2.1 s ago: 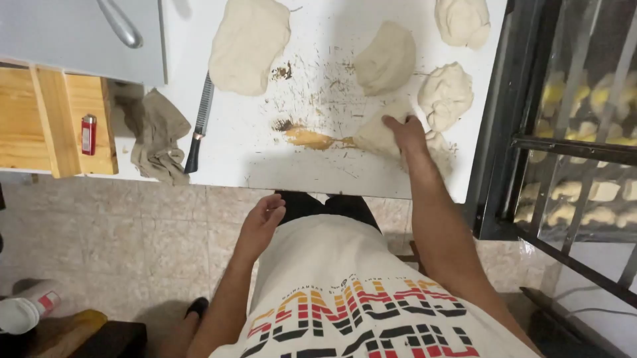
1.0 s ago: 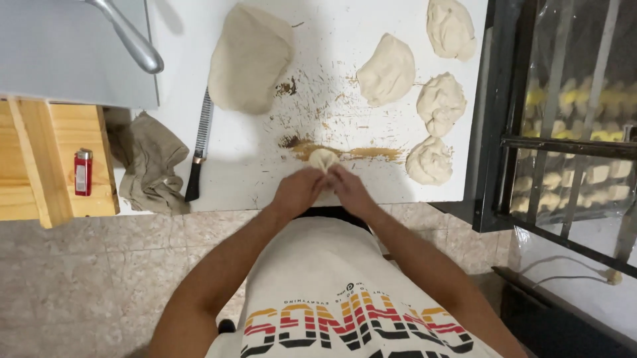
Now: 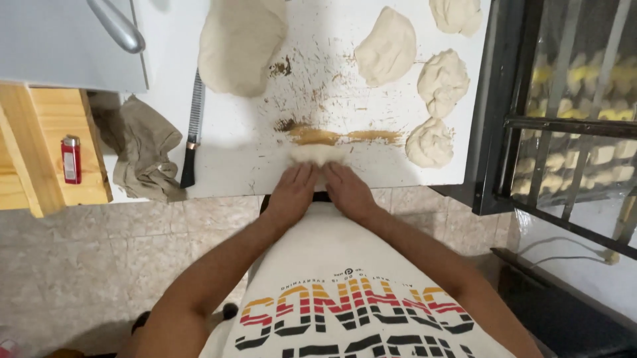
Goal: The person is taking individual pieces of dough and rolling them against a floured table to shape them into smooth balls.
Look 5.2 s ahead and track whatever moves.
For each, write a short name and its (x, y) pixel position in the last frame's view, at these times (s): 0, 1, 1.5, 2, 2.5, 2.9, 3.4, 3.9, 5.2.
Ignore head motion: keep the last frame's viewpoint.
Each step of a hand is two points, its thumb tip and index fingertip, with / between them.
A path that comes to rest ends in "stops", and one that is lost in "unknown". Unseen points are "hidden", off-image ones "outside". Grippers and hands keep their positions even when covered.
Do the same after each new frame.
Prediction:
small piece of dough: (317, 160) (314, 152) (317, 144) (315, 134) (315, 132) (315, 127) (315, 145) (314, 133) (315, 122)
left hand: (312, 183)/(318, 169) (314, 170)/(313, 167) (285, 150)/(288, 135) (314, 157)/(314, 149) (307, 155)/(311, 130) (312, 136)/(307, 133) (317, 161)/(311, 161) (301, 144)/(304, 131) (309, 128)/(304, 124)
right hand: (330, 183)/(325, 167) (323, 171)/(317, 163) (353, 153)/(355, 141) (321, 152)/(319, 145) (329, 157)/(330, 139) (323, 137)/(323, 126) (323, 165)/(320, 158) (340, 145)/(335, 128) (323, 132)/(322, 120)

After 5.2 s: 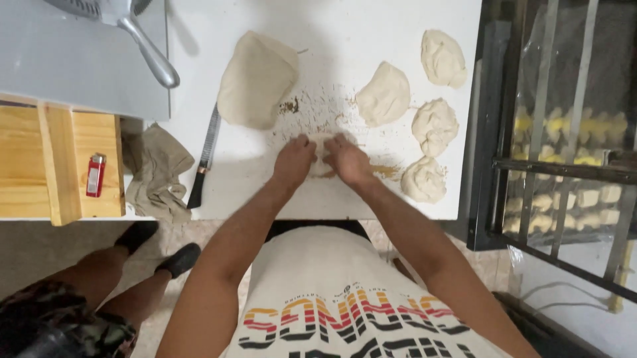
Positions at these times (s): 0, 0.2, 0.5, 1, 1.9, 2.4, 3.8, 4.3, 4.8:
small piece of dough: (320, 152) (321, 153) (321, 161) (317, 157) (319, 147) (320, 148) (319, 156) (316, 158) (365, 159)
left hand: (314, 157)/(310, 153) (318, 158)/(314, 147) (318, 174)/(316, 175) (308, 169)/(307, 162) (319, 149)/(311, 134) (311, 158)/(311, 155) (305, 161)/(305, 152) (294, 144)/(280, 145) (341, 175)/(342, 167)
right hand: (327, 161)/(326, 150) (325, 163)/(322, 147) (329, 180)/(327, 177) (329, 167)/(327, 161) (324, 155)/(322, 131) (327, 169)/(326, 168) (333, 161)/(333, 153) (360, 175)/(360, 169) (368, 151)/(372, 149)

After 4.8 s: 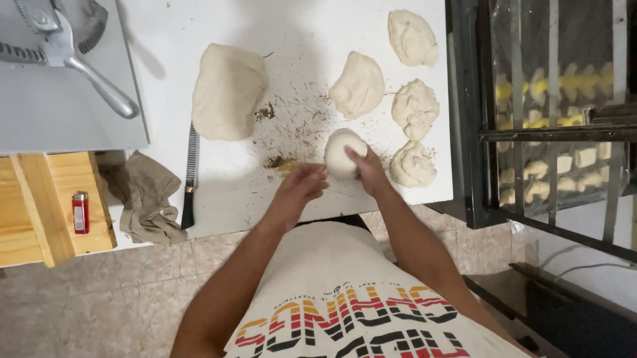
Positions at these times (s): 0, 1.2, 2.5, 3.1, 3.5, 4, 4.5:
small piece of dough: (344, 153) (309, 183) (300, 188) (300, 192) (300, 199) (303, 194) (301, 191)
left hand: (318, 174)/(320, 166) (295, 175)/(304, 185) (261, 176)/(276, 194) (272, 171)/(298, 183) (270, 176)/(297, 191) (260, 177)/(287, 198) (242, 177)/(271, 187)
right hand: (344, 145)/(351, 142) (305, 154)/(295, 160) (334, 147)/(323, 147) (300, 164)/(288, 167) (296, 171)/(284, 177) (340, 144)/(318, 148) (338, 164)/(319, 169)

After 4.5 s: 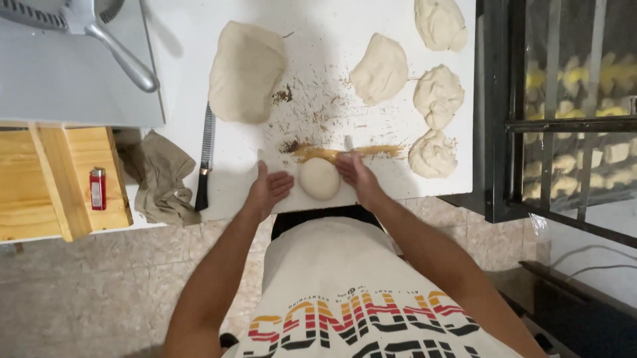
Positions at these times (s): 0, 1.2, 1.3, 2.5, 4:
left hand: (260, 161)/(287, 173) (287, 160)/(310, 174) (289, 160)/(315, 176) (284, 160)/(304, 187) (330, 171)/(323, 172)
right hand: (359, 151)/(337, 156) (343, 149)/(317, 156) (350, 139)/(317, 149) (368, 143)/(340, 145) (350, 155)/(335, 159)

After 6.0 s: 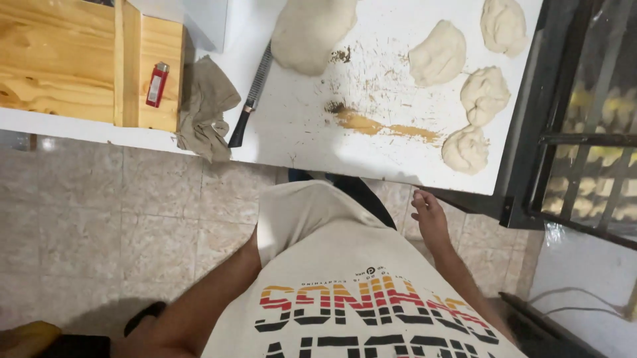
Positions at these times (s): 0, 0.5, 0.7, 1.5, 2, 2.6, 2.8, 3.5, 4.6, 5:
small piece of dough: (438, 55) (438, 55) (438, 55) (438, 55) (438, 55) (434, 56) (406, 93) (368, 128) (367, 116) (368, 124)
right hand: (418, 196)/(415, 193) (415, 214)/(420, 211) (415, 215)/(421, 210) (424, 207)/(426, 200) (456, 95)/(452, 89) (441, 44)/(445, 38) (412, 78)/(409, 71) (392, 117)/(385, 122) (379, 125)/(382, 127) (387, 125)/(391, 128)

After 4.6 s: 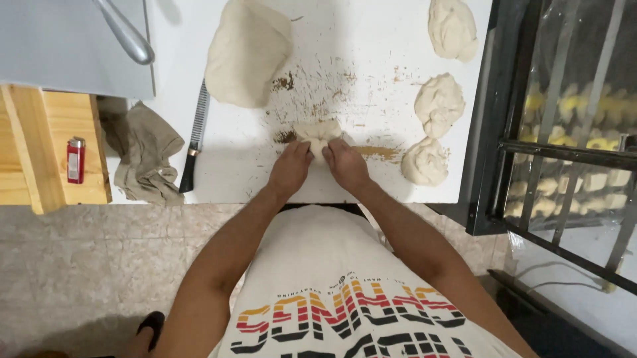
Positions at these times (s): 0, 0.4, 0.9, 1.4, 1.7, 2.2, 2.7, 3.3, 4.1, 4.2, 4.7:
left hand: (311, 153)/(308, 152) (312, 159)/(309, 156) (313, 135)/(296, 114) (316, 161)/(317, 157) (311, 151)/(311, 138) (317, 153)/(317, 147) (314, 155)/(313, 151) (309, 162)/(309, 156) (316, 146)/(314, 139) (315, 133)/(312, 125) (314, 156)/(313, 154)
right hand: (326, 152)/(331, 153) (333, 153)/(338, 155) (315, 138)/(330, 107) (323, 166)/(322, 157) (323, 157)/(327, 129) (326, 151)/(327, 145) (326, 154)/(327, 147) (333, 165)/(336, 158) (325, 144)/(326, 130) (325, 135)/(324, 116) (324, 149)/(327, 147)

